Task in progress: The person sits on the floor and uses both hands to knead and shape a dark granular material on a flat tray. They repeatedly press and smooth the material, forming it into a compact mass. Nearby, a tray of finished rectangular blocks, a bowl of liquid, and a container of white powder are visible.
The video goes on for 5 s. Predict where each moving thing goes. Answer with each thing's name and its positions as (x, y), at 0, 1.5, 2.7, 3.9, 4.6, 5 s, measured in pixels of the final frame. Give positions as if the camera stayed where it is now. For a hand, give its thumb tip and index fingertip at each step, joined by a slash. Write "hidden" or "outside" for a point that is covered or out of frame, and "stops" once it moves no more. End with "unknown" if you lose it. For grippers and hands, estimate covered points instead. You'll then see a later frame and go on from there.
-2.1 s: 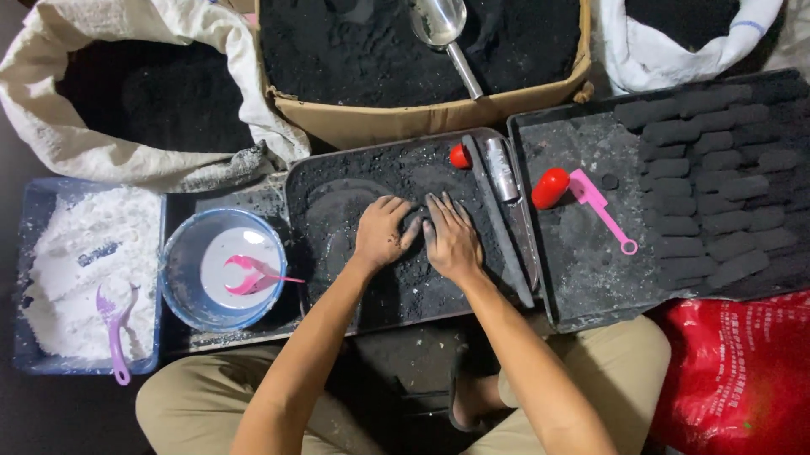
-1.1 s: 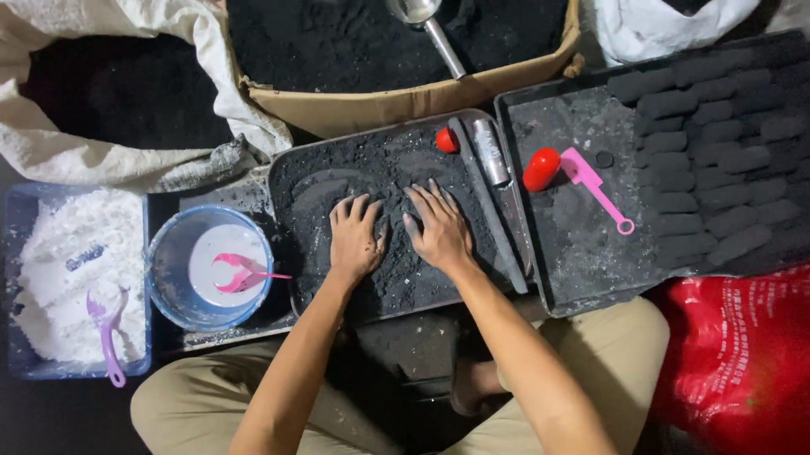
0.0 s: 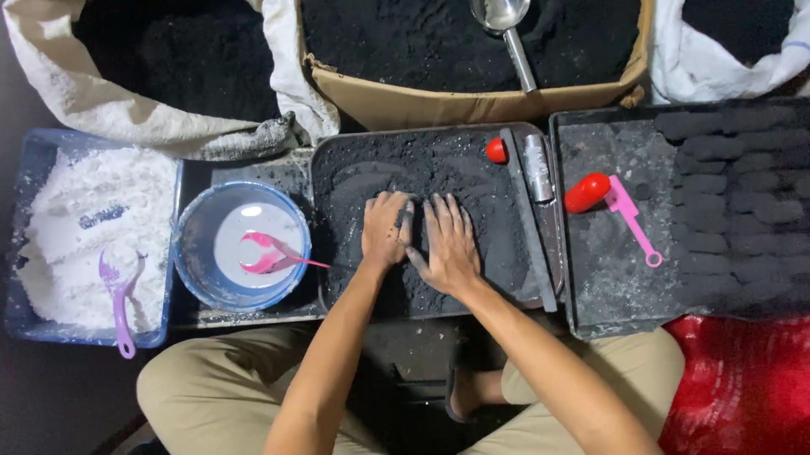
dark granular charcoal mixture: (415, 235) (423, 225) (421, 215) (425, 219) stops
left hand: (412, 208)/(414, 206) (409, 230)/(410, 208) (426, 214)/(417, 179) (423, 181)/(420, 196) (415, 227)/(413, 194) (409, 215)/(402, 198)
right hand: (408, 252)/(424, 205) (435, 231)/(462, 180) (434, 201)/(421, 185) (428, 225)/(431, 195) (438, 229)/(433, 201) (447, 210)/(446, 190)

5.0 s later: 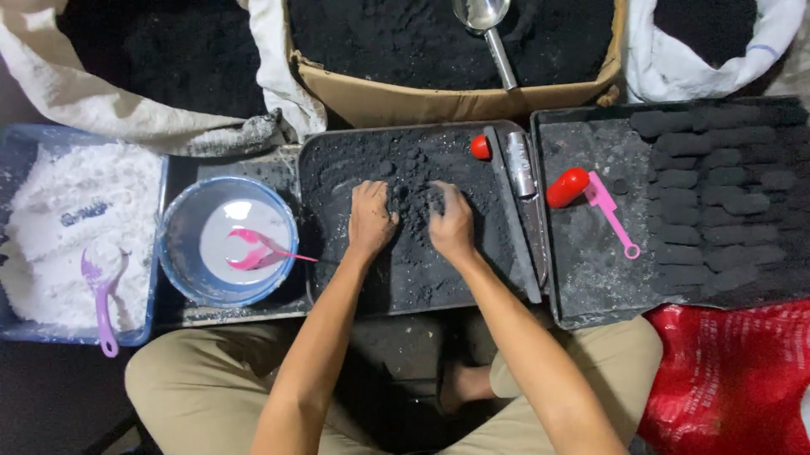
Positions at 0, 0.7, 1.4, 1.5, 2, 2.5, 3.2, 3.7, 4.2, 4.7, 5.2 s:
left hand: (397, 209)/(390, 192) (390, 214)/(391, 184) (410, 200)/(405, 185) (404, 187)/(401, 189) (391, 208)/(389, 181) (396, 186)/(394, 180) (389, 228)/(381, 207) (392, 221)/(380, 205) stops
right hand: (434, 202)/(432, 182) (421, 212)/(415, 189) (416, 213)/(424, 191) (426, 208)/(431, 188) (406, 207)/(415, 181) (425, 201)/(427, 177) (423, 181)/(423, 170) (412, 187)/(414, 181) (422, 184)/(417, 190) (417, 186)/(425, 194) (424, 192)/(423, 195)

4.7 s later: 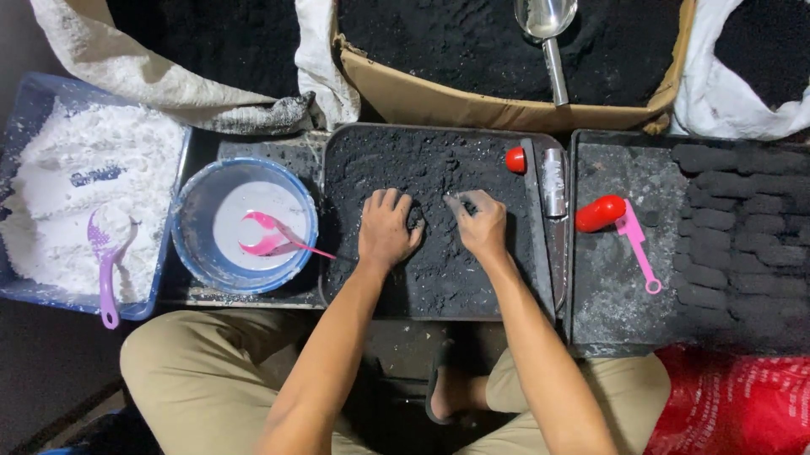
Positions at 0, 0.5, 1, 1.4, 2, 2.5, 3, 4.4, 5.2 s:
right hand: (449, 196)/(455, 205) (455, 204)/(453, 206) (457, 207)/(461, 199) (465, 223)/(471, 210) (459, 208)/(461, 208) (451, 189)/(453, 177) (434, 189)/(450, 166) (430, 238)/(424, 218) (433, 213)/(435, 199)

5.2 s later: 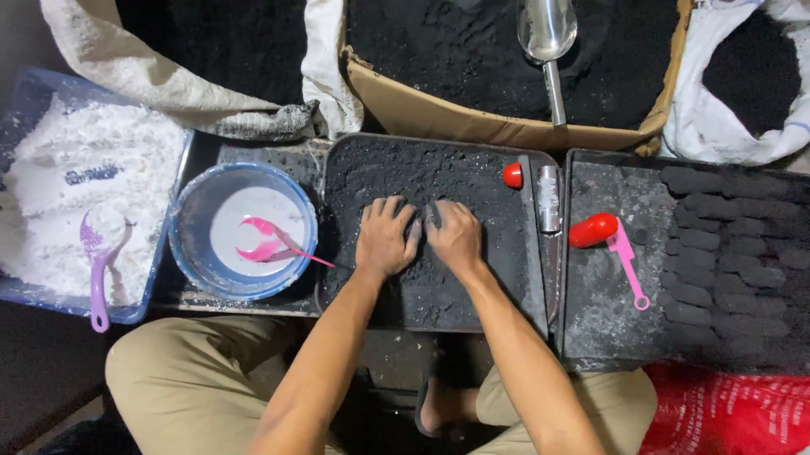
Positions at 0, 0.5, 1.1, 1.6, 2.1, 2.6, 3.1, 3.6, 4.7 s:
dark granular charcoal mixture: (421, 234) (419, 235) (440, 233) (438, 235) (423, 248) (428, 244) (434, 240) (435, 242) (429, 248)
left hand: (419, 224)/(414, 212) (411, 226)/(410, 213) (408, 198)/(387, 166) (444, 205)/(431, 215) (399, 253)/(420, 213) (405, 217)/(413, 194) (428, 232)/(424, 217) (406, 234)/(417, 193) (423, 254)/(412, 206)
right hand: (431, 222)/(433, 209) (421, 231)/(425, 197) (490, 237)/(511, 209) (448, 211)/(444, 210) (408, 274)/(439, 213) (456, 258)/(452, 207) (448, 231)/(446, 212) (465, 232)/(465, 212) (438, 252)/(451, 216)

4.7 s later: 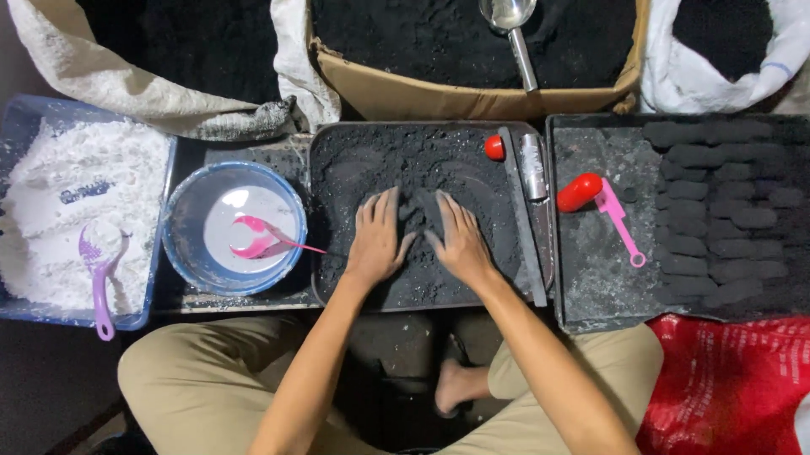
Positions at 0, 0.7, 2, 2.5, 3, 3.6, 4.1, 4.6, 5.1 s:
left hand: (413, 234)/(396, 187) (401, 229)/(406, 191) (419, 196)/(412, 185) (404, 203)/(401, 191) (407, 213)/(395, 186) (415, 189)/(407, 206) (411, 176)/(404, 156) (406, 190)/(409, 175) (408, 200)/(401, 203)
right hand: (427, 231)/(436, 193) (432, 228)/(431, 191) (409, 219)/(412, 194) (432, 234)/(424, 199) (425, 242)/(437, 199) (423, 248)/(422, 211) (405, 207)/(410, 158) (397, 250)/(411, 188) (408, 226)/(410, 207)

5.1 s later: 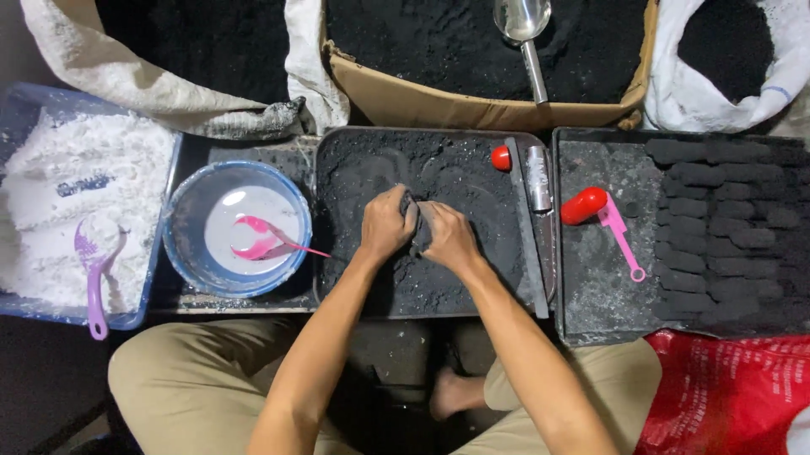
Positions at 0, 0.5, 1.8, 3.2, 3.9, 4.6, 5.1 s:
left hand: (414, 204)/(407, 206) (394, 205)/(394, 205) (405, 237)/(402, 211) (405, 288)/(383, 230) (397, 235)/(389, 199) (415, 213)/(411, 183) (428, 209)/(415, 205)
right hand: (413, 230)/(416, 211) (449, 216)/(447, 200) (426, 242)/(428, 220) (419, 277)/(460, 224) (406, 230)/(412, 189) (406, 290)/(448, 215) (424, 238)/(424, 203)

